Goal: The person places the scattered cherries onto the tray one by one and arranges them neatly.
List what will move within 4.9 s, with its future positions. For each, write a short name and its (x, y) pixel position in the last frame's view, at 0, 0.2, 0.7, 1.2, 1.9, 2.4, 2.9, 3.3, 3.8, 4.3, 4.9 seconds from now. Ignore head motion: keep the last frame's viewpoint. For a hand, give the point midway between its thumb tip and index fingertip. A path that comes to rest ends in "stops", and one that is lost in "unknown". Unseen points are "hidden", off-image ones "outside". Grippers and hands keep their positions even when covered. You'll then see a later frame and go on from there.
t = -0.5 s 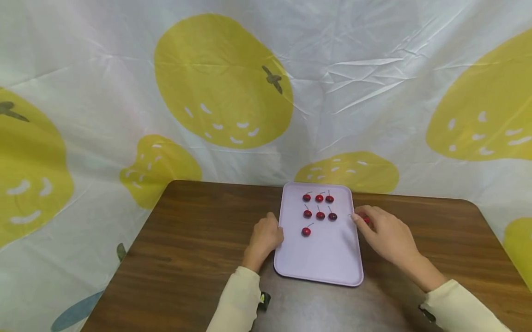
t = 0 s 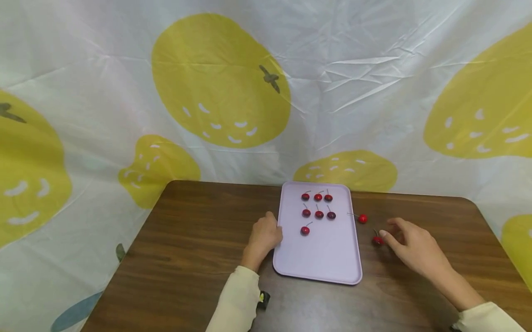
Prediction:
red cherry with stem: (377, 241) (377, 241) (377, 241) (369, 233) (328, 236) (323, 234) stops
right hand: (379, 223) (378, 232) (372, 236) (365, 231) (327, 233) (322, 232) (322, 231) (335, 224) (361, 209) (360, 213) (359, 215)

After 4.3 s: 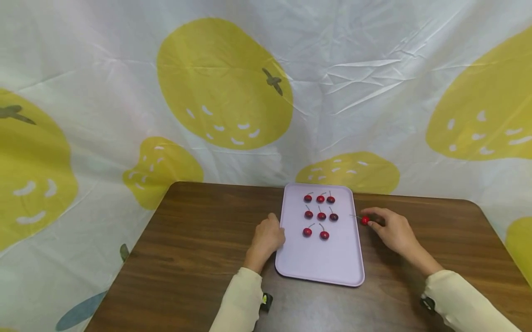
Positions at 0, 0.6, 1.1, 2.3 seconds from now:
bright red cherry with stem: (365, 220) (366, 221) (353, 227) (337, 237)
right hand: (362, 214) (362, 216) (351, 225) (335, 233)

